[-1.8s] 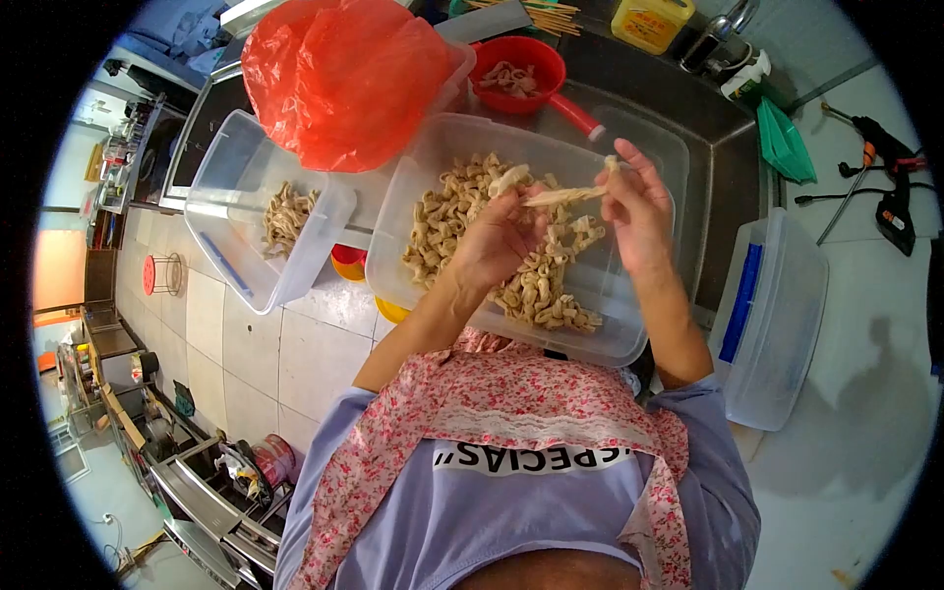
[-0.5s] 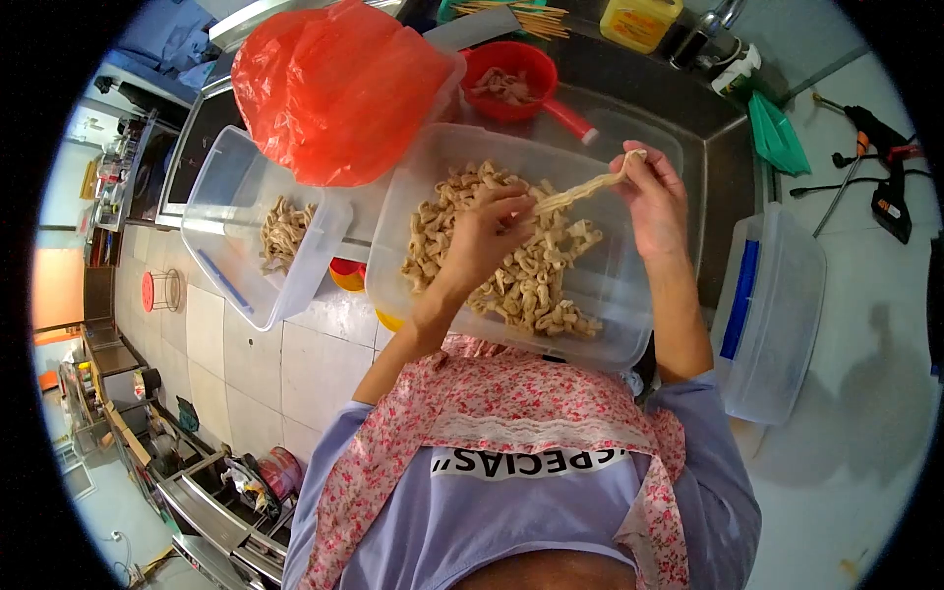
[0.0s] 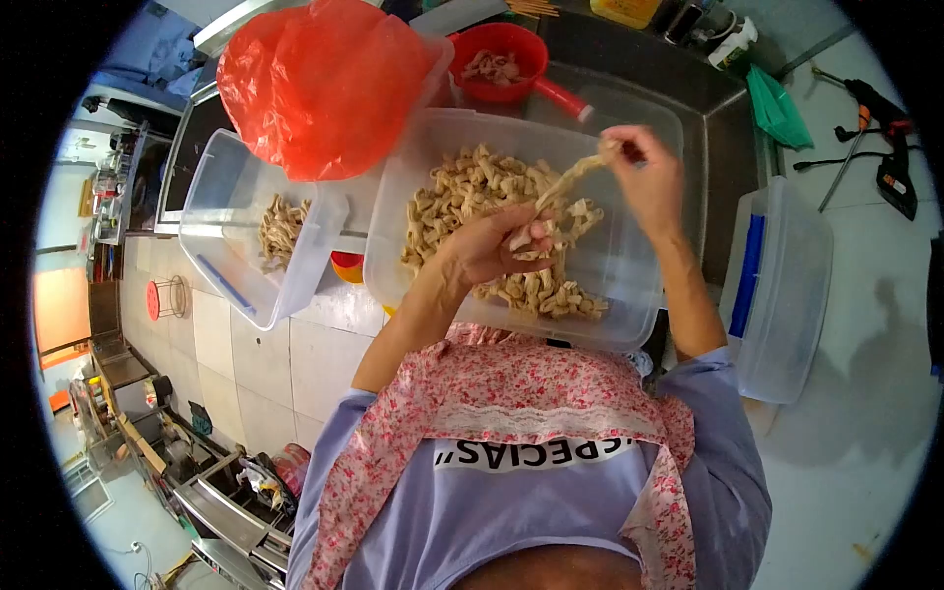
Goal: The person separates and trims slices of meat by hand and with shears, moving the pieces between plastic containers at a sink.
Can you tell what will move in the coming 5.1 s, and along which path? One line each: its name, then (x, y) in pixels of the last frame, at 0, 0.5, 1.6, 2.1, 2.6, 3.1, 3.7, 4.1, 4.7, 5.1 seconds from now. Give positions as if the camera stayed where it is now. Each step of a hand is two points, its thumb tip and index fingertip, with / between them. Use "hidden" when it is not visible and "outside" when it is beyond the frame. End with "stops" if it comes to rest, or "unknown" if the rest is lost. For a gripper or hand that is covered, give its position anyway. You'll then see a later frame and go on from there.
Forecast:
red-handled kitchen shears: hidden hidden hidden (651, 169) (699, 160) (738, 129) (692, 203) (752, 213) (812, 290) (794, 309)
long pale meat strip: (568, 178) (549, 217) (537, 213) (538, 199) (508, 179) (523, 143) (594, 129) (605, 125) (240, 220) hidden
left hand: (529, 206)/(548, 214) (538, 209)/(549, 203) (522, 216)/(534, 213) (523, 201)/(535, 204) (507, 191)/(509, 190) (535, 159)/(526, 147) (572, 136)/(580, 124) (573, 144)/(584, 124) (245, 230)/(249, 222) (320, 216)/(315, 199)
right hand: (606, 146)/(608, 135) (561, 230)/(538, 205) (611, 218)/(606, 220) (653, 175)/(646, 171) (694, 163)/(684, 158) (750, 154)/(705, 136) (731, 225)/(629, 232) (737, 260)/(647, 238) (801, 304)/(811, 294) (799, 260)/(804, 249)

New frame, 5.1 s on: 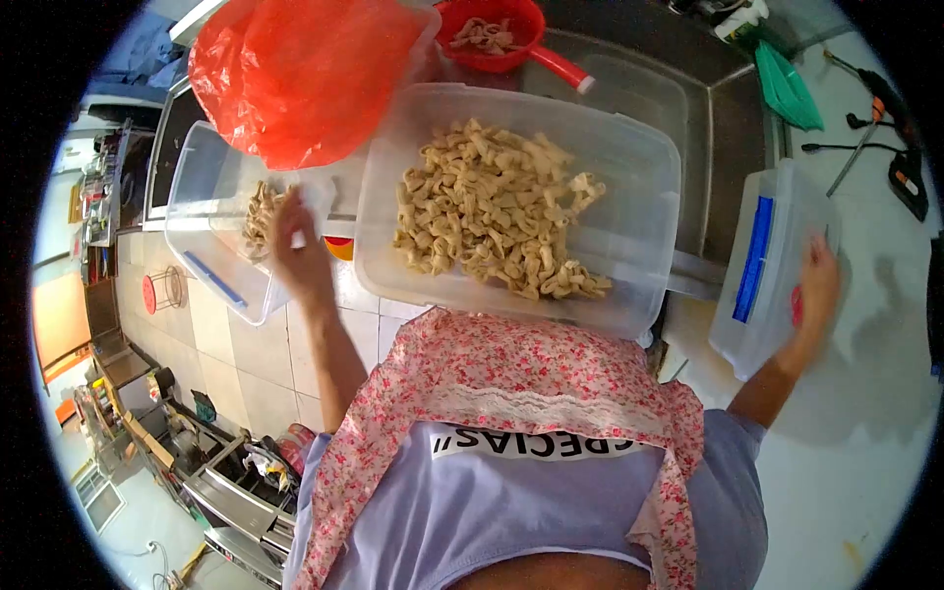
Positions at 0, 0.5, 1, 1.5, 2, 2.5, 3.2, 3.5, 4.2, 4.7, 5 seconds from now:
long pale meat strip: hidden (543, 166) (519, 173) (535, 183) (481, 144) (488, 185) (502, 182) (510, 185) (516, 180) (523, 187) (520, 189)
left hand: (302, 209)/(295, 191) (503, 199)/(502, 181) (526, 189)/(506, 157) (538, 201)/(527, 200) (478, 148)/(473, 142) (499, 181)/(511, 179) (515, 194)/(518, 186) (534, 200)/(527, 193) (536, 195)/(529, 191) (525, 195)/(523, 179) (523, 198)/(515, 182)
right hand: (806, 248)/(811, 236) (547, 198)/(539, 183) (543, 185)/(538, 168) (553, 193)/(549, 181) (581, 184)/(576, 167) (576, 176)/(571, 166) (564, 188)/(560, 156) (536, 195)/(531, 168) (550, 179)/(546, 167) (547, 178)/(539, 151) (535, 173)/(526, 153)

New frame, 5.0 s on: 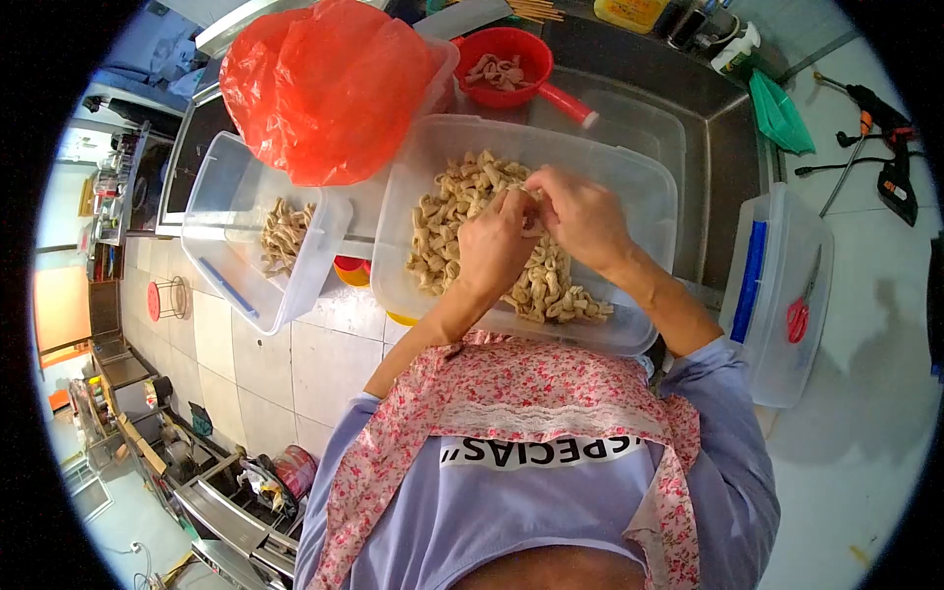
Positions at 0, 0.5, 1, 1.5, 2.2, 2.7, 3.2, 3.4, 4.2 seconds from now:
long pale meat strip: (531, 214) (521, 202) (517, 181) (493, 176) (514, 213) (479, 215) (409, 201) (415, 187) (647, 147)
small pale meat scrap: hidden hidden hidden hidden (552, 206) (533, 51) hidden hidden hidden
left hand: (533, 223)/(527, 208) (521, 208)/(516, 205) (519, 197)/(510, 173) (503, 194)/(495, 165) (534, 216)/(523, 205) (501, 208)/(498, 207) (413, 183)/(446, 165) (417, 166)/(443, 156) (639, 174)/(622, 126)
right hand: (545, 199)/(538, 181) (548, 208)/(535, 199) (548, 198)/(538, 184) (555, 211)/(549, 198) (553, 204)/(554, 202) (532, 47)/(541, 47) (472, 125)/(470, 127) (452, 197)/(455, 182) (674, 140)/(651, 136)

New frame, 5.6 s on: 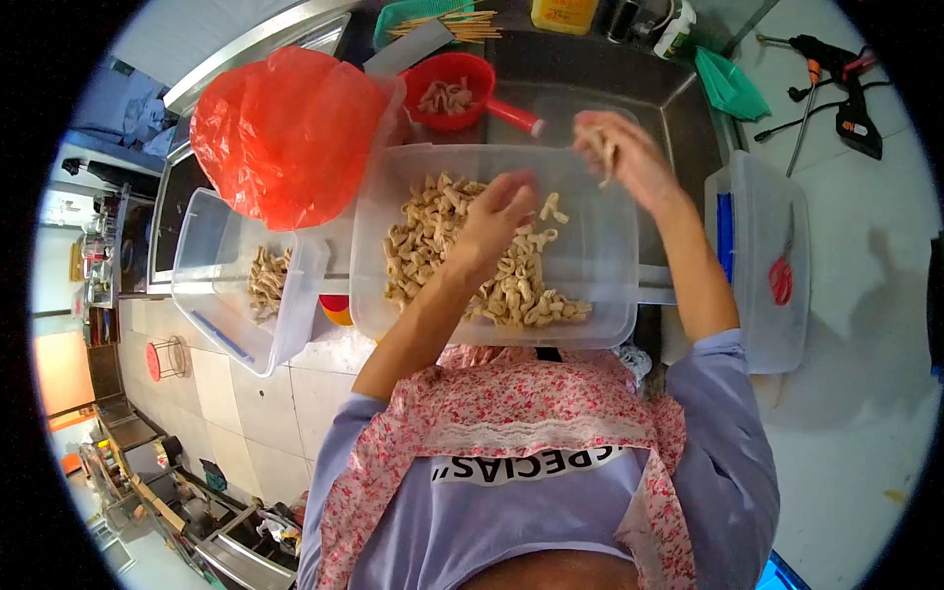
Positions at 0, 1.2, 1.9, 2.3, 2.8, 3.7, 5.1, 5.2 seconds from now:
red-handled kitchen shears: (785, 260) (785, 260) (789, 261) (633, 219) (565, 229) (799, 271) (780, 269) (780, 269)
long pale meat strip: (599, 150) (577, 198) (577, 190) (526, 162) (504, 172) hidden hidden hidden
left hand: (526, 187)/(534, 177) (562, 204)/(571, 210) (568, 199)/(572, 207) (517, 175)/(521, 170) (484, 192)/(485, 180) (254, 268)/(247, 265) (518, 242)/(492, 215) (523, 244)/(504, 224)
right hand: (606, 123)/(582, 120) (615, 186)/(608, 158) (784, 272)/(795, 260) (694, 267)/(619, 249) (657, 278)/(552, 270) (793, 278)/(799, 274) (540, 225)/(533, 206) (534, 229)/(525, 208)

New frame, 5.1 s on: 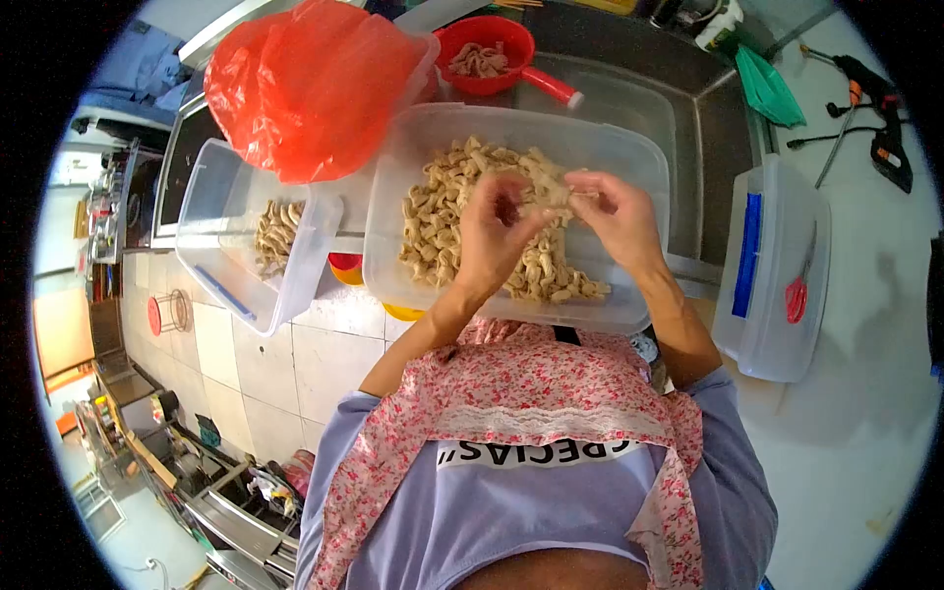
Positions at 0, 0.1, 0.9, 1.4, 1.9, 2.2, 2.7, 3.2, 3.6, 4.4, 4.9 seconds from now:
long pale meat strip: (550, 198) (551, 198) (550, 198) (560, 194) (562, 187) (563, 188) (564, 183) (708, 130) (695, 147) (610, 165) (606, 177)
left hand: (549, 214)/(525, 184) (554, 217)/(537, 194) (546, 202)/(546, 188) (551, 202)/(553, 186) (549, 201)/(545, 189) (558, 203)/(551, 190) (553, 180)/(550, 178) (561, 200)/(570, 185) (560, 207)/(566, 198) (565, 189)/(569, 190) (522, 155)/(540, 154)
right hand: (573, 199)/(567, 178) (567, 203)/(560, 180) (566, 196)/(566, 180) (573, 198)/(568, 183) (578, 191)/(575, 179) (579, 195)/(574, 178) (591, 177)/(574, 161) (713, 116)/(687, 134) (695, 138)/(678, 150) (677, 129)/(653, 117) (667, 170)/(662, 140)

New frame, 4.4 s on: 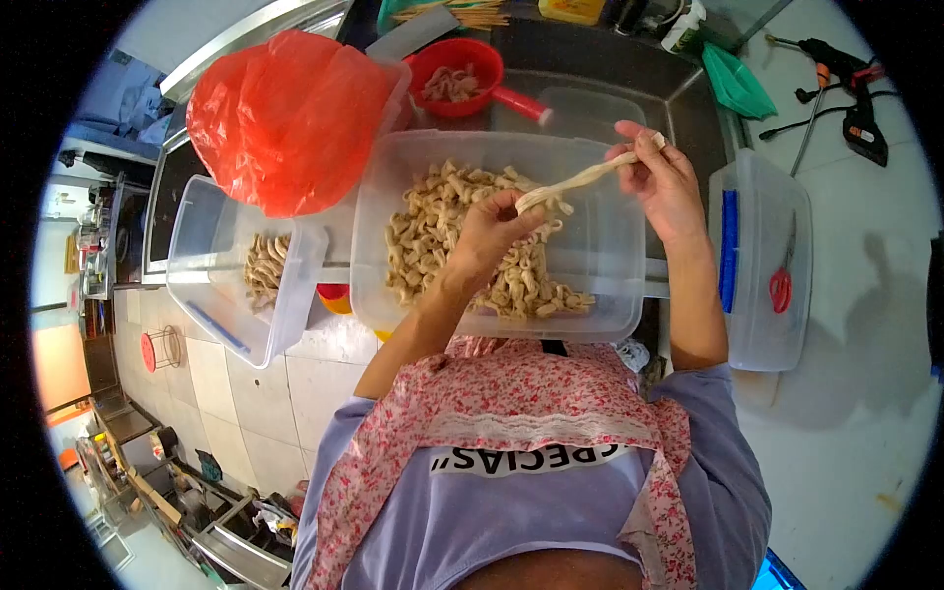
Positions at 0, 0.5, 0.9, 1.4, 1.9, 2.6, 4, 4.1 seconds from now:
red-handled kitchen shears: (785, 270) (785, 270) (785, 270) (785, 270) (784, 272) (603, 222) (548, 207) (540, 204)
long pale meat strip: (580, 178) (577, 191) (549, 202) (563, 203) (536, 185) (489, 141) (463, 140) (460, 143)
left hand: (539, 206)/(543, 206) (495, 177)/(512, 174) (556, 215)/(556, 202) (541, 187)/(556, 189) (495, 162)/(527, 165) (451, 133)/(474, 131) (401, 145)/(419, 137) (400, 147)/(418, 138)
right hand: (642, 137)/(618, 128) (635, 178)/(628, 149) (565, 207)/(559, 176) (628, 219)/(627, 178) (780, 279)/(788, 277) (676, 262)/(577, 251) (619, 231)/(529, 230) (607, 235)/(532, 234)

